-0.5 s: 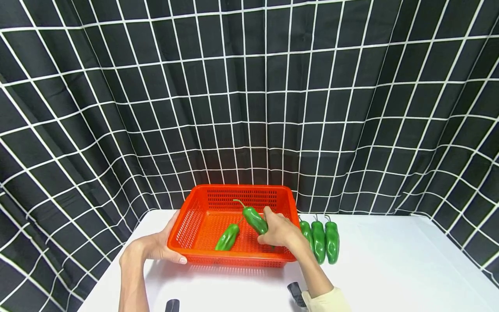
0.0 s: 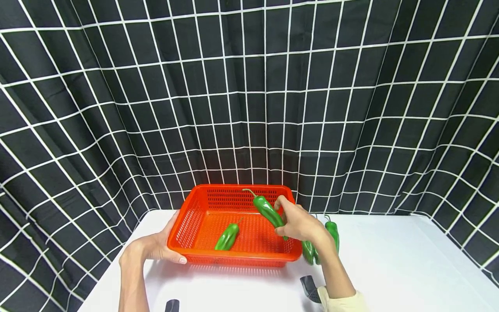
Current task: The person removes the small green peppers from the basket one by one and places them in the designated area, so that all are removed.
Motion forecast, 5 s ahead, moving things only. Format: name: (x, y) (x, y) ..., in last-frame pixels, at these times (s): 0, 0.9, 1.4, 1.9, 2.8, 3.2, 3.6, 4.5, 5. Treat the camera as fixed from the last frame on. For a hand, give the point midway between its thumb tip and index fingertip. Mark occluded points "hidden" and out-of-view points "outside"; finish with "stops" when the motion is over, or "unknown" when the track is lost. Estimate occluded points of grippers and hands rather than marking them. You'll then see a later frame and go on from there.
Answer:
dark green pepper: (271, 215) (343, 222) (351, 235) (346, 240) (344, 240) stops
right hand: (281, 223) (347, 226) (358, 241) (351, 245) (354, 241) (354, 242) (351, 237) (282, 221) (232, 235)

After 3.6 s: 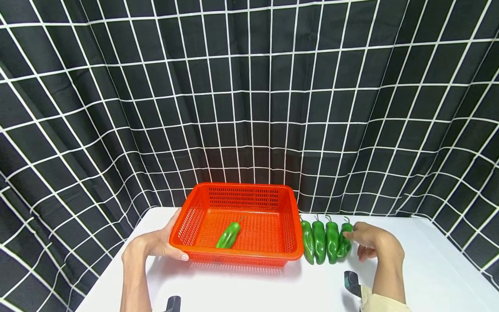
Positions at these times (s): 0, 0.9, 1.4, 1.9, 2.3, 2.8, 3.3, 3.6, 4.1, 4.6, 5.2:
light green pepper: (229, 235) (229, 235) (229, 235) (230, 233) (253, 232) (251, 228) (250, 241) (260, 226) (252, 224) (251, 223) (261, 216)
right hand: (352, 238) (284, 220) (234, 233) (226, 238) (229, 239) (238, 240) (256, 239) (249, 246) (253, 244) (255, 229) (270, 223)

